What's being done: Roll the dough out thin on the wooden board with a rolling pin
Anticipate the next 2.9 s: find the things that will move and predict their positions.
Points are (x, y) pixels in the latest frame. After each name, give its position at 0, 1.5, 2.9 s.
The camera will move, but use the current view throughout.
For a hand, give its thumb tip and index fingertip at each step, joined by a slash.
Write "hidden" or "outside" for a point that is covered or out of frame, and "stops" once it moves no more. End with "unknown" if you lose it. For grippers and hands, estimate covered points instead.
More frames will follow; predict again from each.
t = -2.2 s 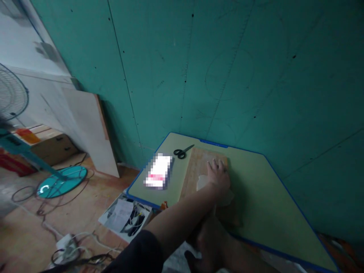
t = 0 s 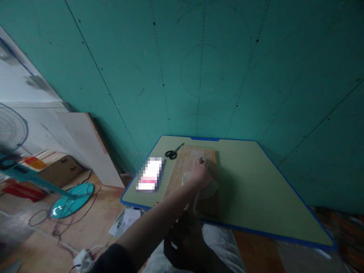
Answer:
left hand: (206, 173)/(208, 163) (221, 169)/(215, 164) (204, 165)/(202, 161)

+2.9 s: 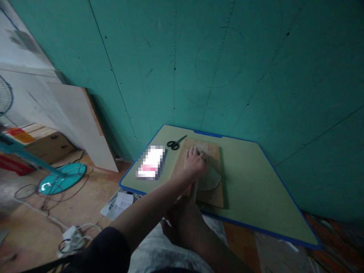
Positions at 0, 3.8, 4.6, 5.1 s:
wooden rolling pin: (194, 188) hidden hidden (237, 180)
white charging cable: hidden hidden (115, 211) (137, 198)

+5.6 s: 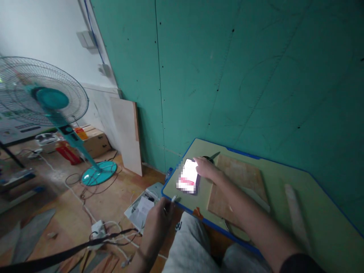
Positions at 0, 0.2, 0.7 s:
smartphone with lit screen: (189, 176) (188, 177) (182, 181)
right hand: (198, 165)/(193, 159) (198, 168)/(194, 166) (195, 169)/(192, 169)

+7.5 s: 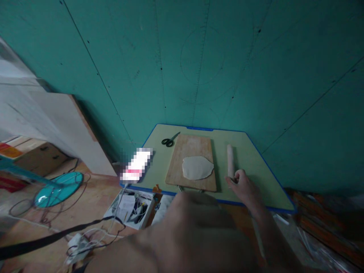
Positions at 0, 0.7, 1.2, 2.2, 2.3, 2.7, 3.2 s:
wooden rolling pin: (230, 165) (232, 164) (230, 161) (200, 167) (200, 169) (199, 167) (197, 172)
right hand: (226, 177)/(233, 179) (233, 172)/(241, 171) (234, 171)/(236, 165) (216, 160)/(221, 171) (214, 159)/(219, 168) (218, 160)/(216, 162) (218, 165)/(216, 167)

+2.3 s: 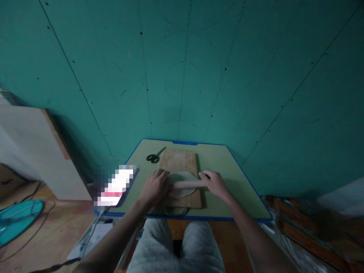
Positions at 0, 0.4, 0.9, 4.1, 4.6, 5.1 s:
left hand: (167, 178)/(170, 174) (170, 174)/(168, 176) (173, 186)/(170, 189) unknown
right hand: (199, 173)/(204, 183) (203, 174)/(201, 175) (204, 179)/(202, 182) (205, 178)/(205, 184) stops

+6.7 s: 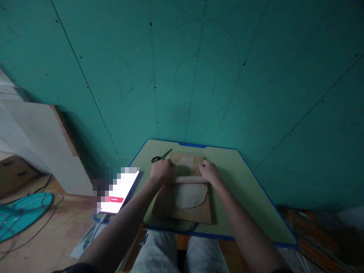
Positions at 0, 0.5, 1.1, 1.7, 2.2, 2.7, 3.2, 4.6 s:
wooden rolling pin: (187, 180) (187, 189) (190, 197) (198, 187) (200, 179) (201, 175) (198, 181) (197, 194)
left hand: (171, 164)/(168, 167) (173, 181)/(169, 179) (177, 187)/(173, 188) (187, 173)/(184, 171) (191, 165)/(187, 163) (189, 156)/(186, 156) (189, 168)/(187, 165) (177, 202)/(180, 191)
right hand: (201, 166)/(201, 169) (204, 183)/(204, 187) (207, 197)/(208, 204) (215, 190)/(213, 191) (215, 175)/(214, 177) (217, 163)/(215, 167) (213, 178)/(210, 179) (205, 210)/(210, 219)

